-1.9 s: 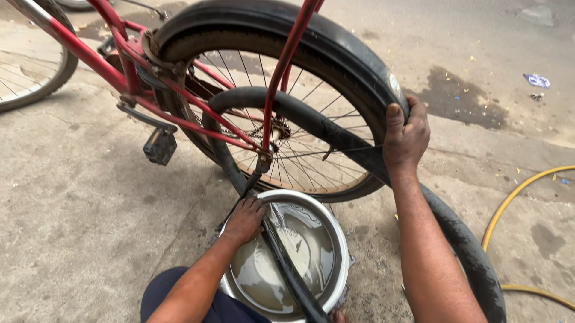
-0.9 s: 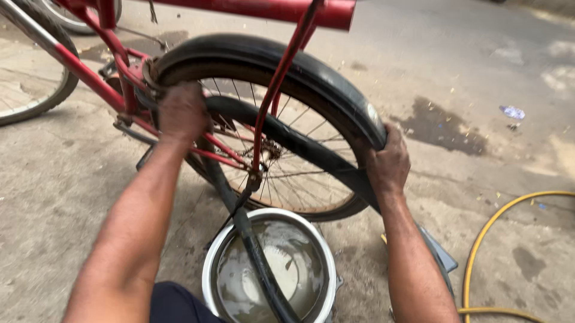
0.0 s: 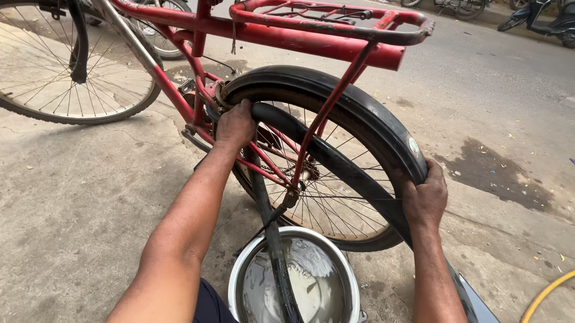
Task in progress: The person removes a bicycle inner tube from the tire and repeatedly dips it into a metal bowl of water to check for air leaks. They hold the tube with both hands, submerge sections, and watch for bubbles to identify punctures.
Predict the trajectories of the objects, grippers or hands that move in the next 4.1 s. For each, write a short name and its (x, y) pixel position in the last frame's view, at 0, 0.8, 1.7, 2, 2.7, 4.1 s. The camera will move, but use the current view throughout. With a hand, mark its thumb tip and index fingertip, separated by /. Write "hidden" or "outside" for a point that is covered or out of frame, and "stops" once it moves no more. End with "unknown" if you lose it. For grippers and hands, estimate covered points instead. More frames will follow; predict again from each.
black rubber inner tube: (325, 154) (341, 165) (346, 160) (347, 162) (347, 165) (381, 183)
left hand: (247, 118)/(246, 109) (283, 128)/(277, 120) (250, 161)/(231, 141) (257, 140)/(240, 129) (265, 215)/(268, 198) (284, 257)/(286, 243)
right hand: (398, 170)/(420, 162) (402, 174)/(425, 160) (406, 173)/(426, 163) (412, 176)/(430, 166) (403, 176)/(425, 168) (409, 173)/(430, 167)

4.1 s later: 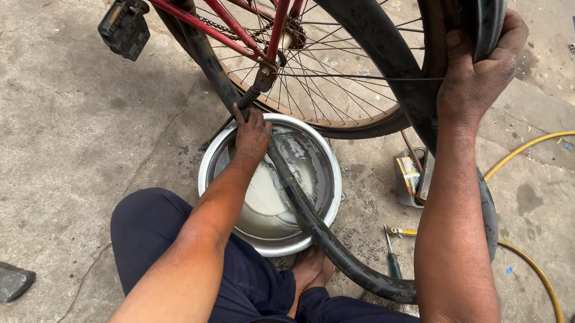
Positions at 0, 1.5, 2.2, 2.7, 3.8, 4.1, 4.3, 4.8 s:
black rubber inner tube: (382, 45) (381, 51) (377, 44) (383, 48) (379, 46) (362, 29) (358, 27) (365, 30)
left hand: (259, 141)/(260, 125) (258, 141)/(260, 125) (257, 151)/(267, 132) (285, 228)/(298, 198) (278, 222)/(287, 198) (280, 216)/(292, 189) (281, 226)/(293, 194) outside
right hand: (450, 27)/(484, 17) (450, 32)/(487, 20) (441, 25)/(475, 16) (443, 29)/(474, 16) (446, 30)/(483, 15) (445, 34)/(475, 18) (440, 30)/(478, 15) (435, 22)/(469, 13)

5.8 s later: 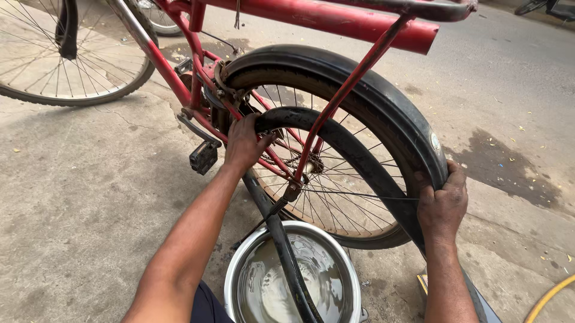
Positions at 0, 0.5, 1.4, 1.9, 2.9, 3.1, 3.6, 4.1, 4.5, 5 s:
black rubber inner tube: (355, 154) (359, 158) (356, 159) (369, 162) (375, 184) (377, 189) (356, 185) (350, 187) (364, 179) (365, 183)
left hand: (273, 135)/(256, 114) (254, 162)/(232, 159) (258, 182)/(245, 180) (250, 160)/(241, 160) (284, 154)/(276, 127) (296, 149)/(281, 129) (267, 134)/(253, 124) (262, 159)/(251, 156) (252, 158)/(248, 156) (251, 165)/(246, 162)
right hand: (420, 171)/(443, 163) (422, 171)/(448, 166) (426, 177)/(451, 179) (437, 188)/(459, 184) (418, 178)/(446, 169) (418, 177)/(441, 169) (411, 182)/(439, 166) (410, 180)/(438, 170) (430, 186)/(449, 176) (430, 188)/(451, 178)

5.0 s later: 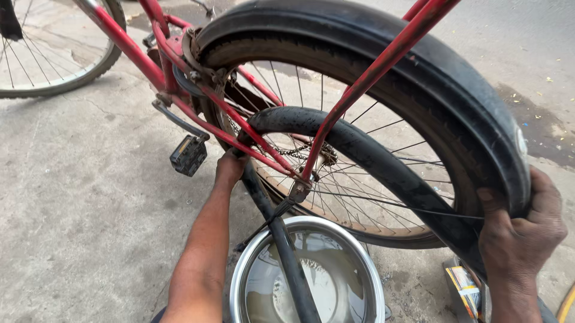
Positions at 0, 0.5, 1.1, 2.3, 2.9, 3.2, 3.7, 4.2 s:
black rubber inner tube: (382, 163) (384, 175) (389, 155) (428, 182) (425, 184) (428, 183) (424, 179) (410, 167)
left hand: (249, 152)/(243, 147) (262, 167)/(249, 172) (295, 268)/(297, 247) (307, 299)/(301, 264) (306, 294)/(302, 261) (306, 294)/(303, 262) (305, 293)/(302, 261) (309, 296)/(301, 266)
right hand: (482, 186)/(514, 172) (474, 181)/(515, 167) (465, 164)/(497, 149) (479, 172)/(477, 174) (473, 173)/(479, 182) (474, 169)/(480, 185) (471, 167)/(484, 174) (470, 167)/(501, 159)

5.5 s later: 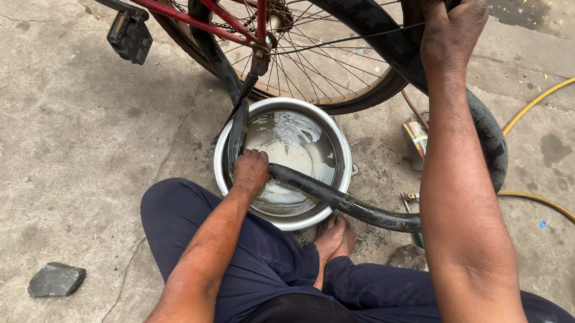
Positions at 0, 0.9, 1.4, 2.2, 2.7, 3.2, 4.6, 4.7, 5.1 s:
black rubber inner tube: (386, 38) (392, 47) (384, 39) (358, 14) (355, 11) (340, 15) (356, 42) (349, 39) (353, 31)
left hand: (270, 178)/(258, 161) (262, 175)/(257, 163) (263, 175)/(259, 161) (316, 184)/(311, 158) outside outside (231, 82)/(226, 86) (242, 78)/(234, 77) (242, 110)/(232, 110)
right hand: outside/(432, 12) outside/(443, 6) outside outside outside outside (430, 4)/outside (432, 4)/outside (429, 7)/outside

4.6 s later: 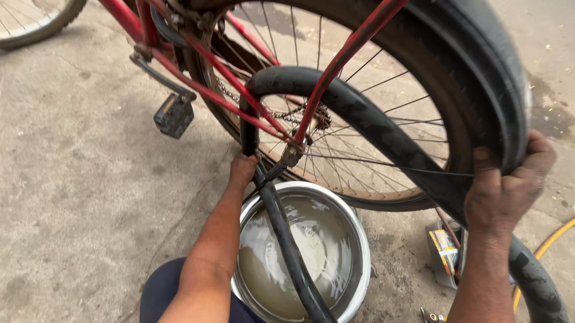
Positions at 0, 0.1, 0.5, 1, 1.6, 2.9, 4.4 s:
black rubber inner tube: (386, 136) (381, 134) (386, 130) (415, 150) (414, 150) (384, 122) (359, 108)
left hand: (258, 152)/(252, 154) (269, 151)/(262, 148) (264, 184)/(254, 181) (271, 257)/(289, 245) (278, 257)/(278, 251) (277, 274)/(288, 241) (263, 117)/(244, 105)
right hand: (479, 146)/(512, 140) (480, 145)/(513, 135) (476, 147)/(509, 127) (476, 136)/(488, 135) (477, 138)/(488, 144) (468, 133)/(503, 121) (473, 137)/(510, 124)

